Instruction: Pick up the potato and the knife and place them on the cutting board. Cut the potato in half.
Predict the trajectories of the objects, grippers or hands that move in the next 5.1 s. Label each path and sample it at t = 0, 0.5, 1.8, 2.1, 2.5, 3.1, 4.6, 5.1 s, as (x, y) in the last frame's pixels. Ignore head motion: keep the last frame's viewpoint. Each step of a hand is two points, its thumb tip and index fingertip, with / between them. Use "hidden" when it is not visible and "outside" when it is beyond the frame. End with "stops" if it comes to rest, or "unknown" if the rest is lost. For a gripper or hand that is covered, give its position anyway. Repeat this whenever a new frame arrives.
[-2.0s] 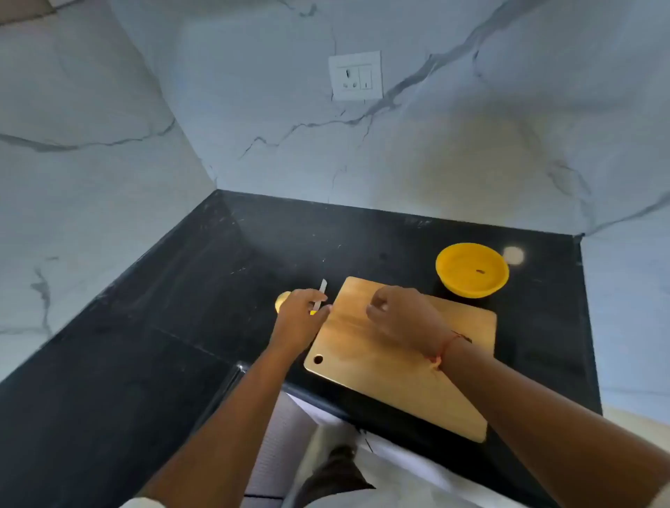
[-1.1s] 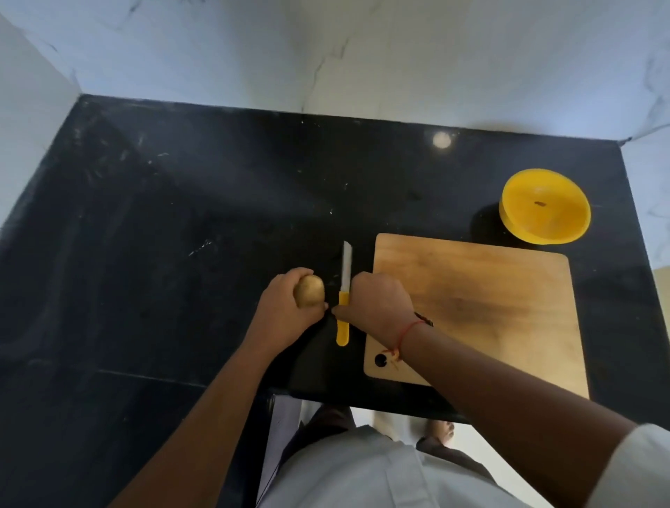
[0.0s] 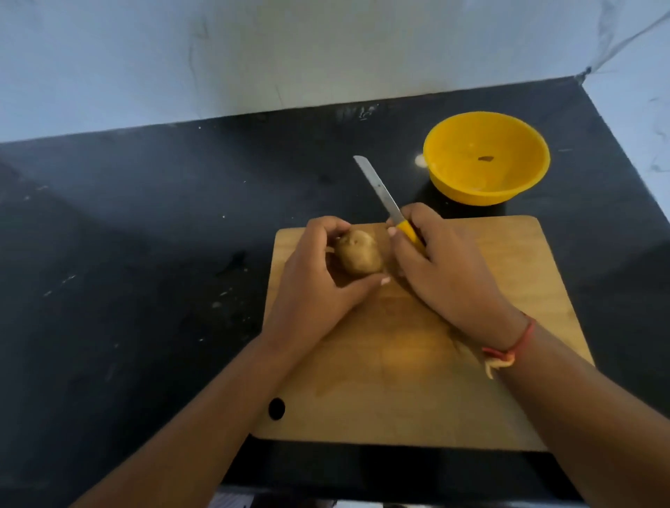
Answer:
yellow-handled knife: (398, 217) (393, 235) (411, 262) (409, 261) (406, 263) (416, 291) (381, 292) (375, 283)
potato: (358, 252) (354, 289) (362, 342) (359, 323) (354, 316) (354, 308) (345, 311) (339, 310)
left hand: (387, 278)/(351, 224) (387, 284)/(359, 239) (373, 317)/(373, 264) (369, 295)/(359, 250) (369, 297)/(361, 242) (373, 293)/(359, 242) (367, 286)/(348, 240) (365, 283)/(352, 244)
right hand: (390, 227)/(386, 224) (384, 242)/(380, 259) (400, 283)/(385, 272) (402, 284)/(384, 278) (394, 282)/(383, 266) (424, 300)/(394, 302) (378, 310)/(385, 325) (379, 303)/(385, 314)

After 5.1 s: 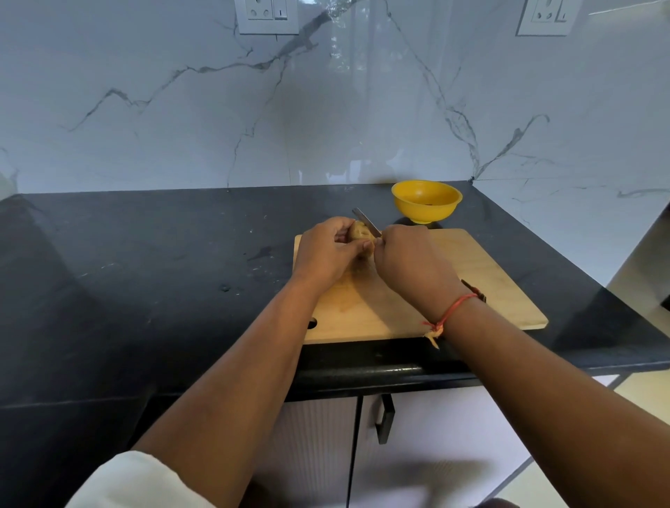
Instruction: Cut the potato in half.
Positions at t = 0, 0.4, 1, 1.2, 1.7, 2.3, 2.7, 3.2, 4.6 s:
yellow-handled knife: (378, 234) (375, 229) (367, 236) (372, 239) (373, 243) (371, 241) (376, 248) stops
right hand: (383, 237)/(386, 250) (375, 230)/(381, 237) (365, 239)/(378, 248) (374, 239)/(378, 249) (378, 243)/(378, 257) (374, 237)/(377, 251) (383, 253)/(389, 267) (378, 246)/(383, 260) (375, 252)/(383, 266)

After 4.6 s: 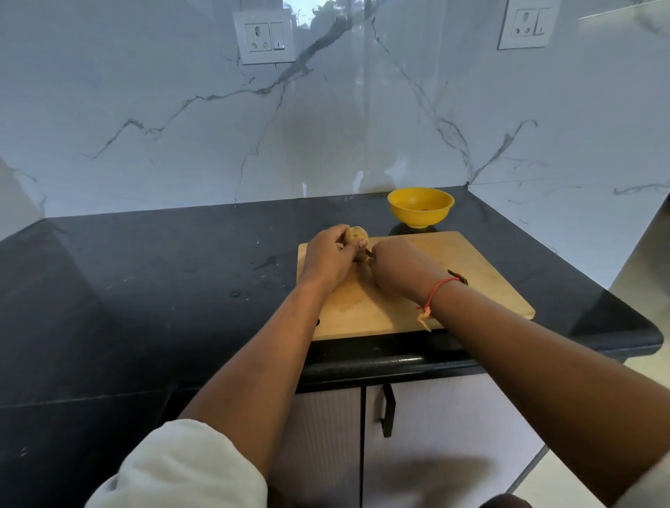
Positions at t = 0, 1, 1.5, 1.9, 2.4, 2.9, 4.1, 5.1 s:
yellow-handled knife: (368, 252) (374, 259) (395, 261) (387, 252) (388, 252) (389, 253) (385, 252) (372, 251)
left hand: (363, 239)/(355, 229) (365, 241)/(355, 229) (359, 240)/(354, 232) (360, 239)/(345, 222) (370, 237)/(354, 228) (358, 250)/(351, 232) (365, 254)/(346, 233) (359, 248)/(347, 229)
right hand: (372, 255)/(380, 268) (377, 258)/(384, 267) (399, 264)/(410, 276) (386, 258)/(393, 274) (390, 258)/(391, 275) (388, 257)/(392, 274) (387, 256)/(388, 275) (369, 253)/(373, 270)

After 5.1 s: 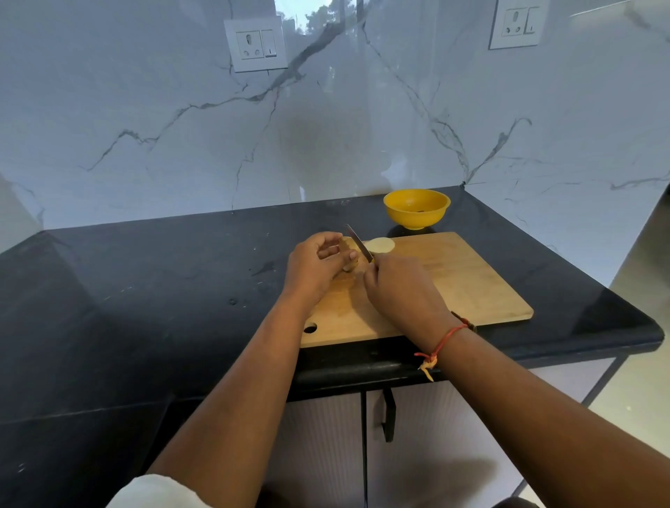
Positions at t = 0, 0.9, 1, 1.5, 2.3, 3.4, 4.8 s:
yellow-handled knife: (367, 255) (358, 246) (356, 245) (355, 240) (354, 247) (358, 255) (355, 259)
right hand: (364, 257)/(370, 273) (360, 256)/(364, 260) (357, 254)/(362, 258) (361, 251)/(367, 261) (359, 252)/(362, 265) (366, 260)/(367, 270) (357, 268)/(363, 275)

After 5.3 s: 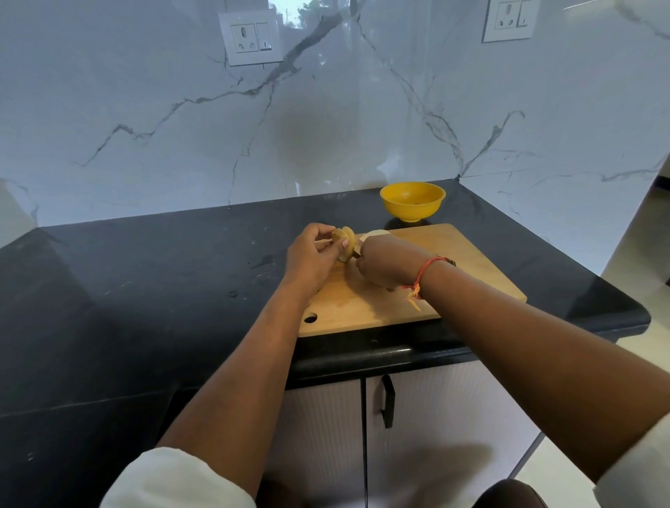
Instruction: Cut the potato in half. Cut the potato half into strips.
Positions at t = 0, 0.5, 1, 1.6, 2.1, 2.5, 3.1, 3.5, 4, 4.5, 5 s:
yellow-handled knife: (356, 255) (358, 259) (367, 257) (387, 231) (386, 233) (418, 219) (419, 224) (402, 226) (388, 227) (391, 226) (399, 253)
potato: (344, 242) (339, 243) (332, 246) (332, 248) (356, 250) (354, 248) (382, 226) (377, 249) stops
left hand: (346, 239)/(335, 227) (345, 237)/(334, 227) (329, 235)/(322, 226) (338, 246)/(334, 234) (365, 251)/(362, 238) (340, 238)/(351, 243) (382, 231)/(384, 233) (375, 238)/(372, 228) (386, 263)/(375, 230) (384, 259)/(369, 232) (383, 260)/(376, 236)
right hand: (363, 265)/(369, 269) (373, 272)/(373, 270) (373, 262)/(383, 273) (386, 244)/(387, 245) (386, 244)/(385, 243) (412, 235)/(409, 236) (417, 231)/(413, 240) (399, 234)/(396, 238) (389, 235)/(385, 232) (390, 232)/(386, 234) (398, 257)/(399, 276)

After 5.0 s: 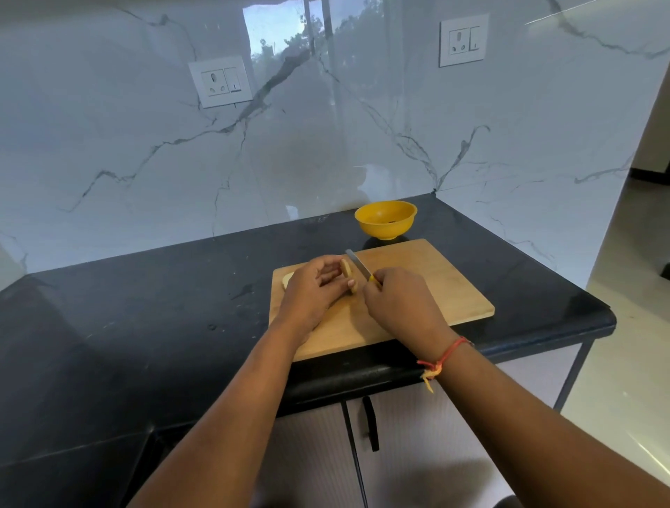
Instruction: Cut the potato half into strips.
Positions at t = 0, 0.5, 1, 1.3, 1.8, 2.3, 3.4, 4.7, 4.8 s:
yellow-handled knife: (367, 274) (365, 280) (362, 277) (356, 273) (354, 271) (355, 271) (355, 275) (363, 289) (363, 290)
right hand: (366, 279)/(370, 297) (363, 282)/(366, 290) (361, 281)/(365, 288) (357, 278)/(360, 286) (355, 280)/(363, 287) (354, 272)/(358, 284) (358, 280)/(366, 294) (365, 292)/(370, 304) (366, 292)/(370, 304)

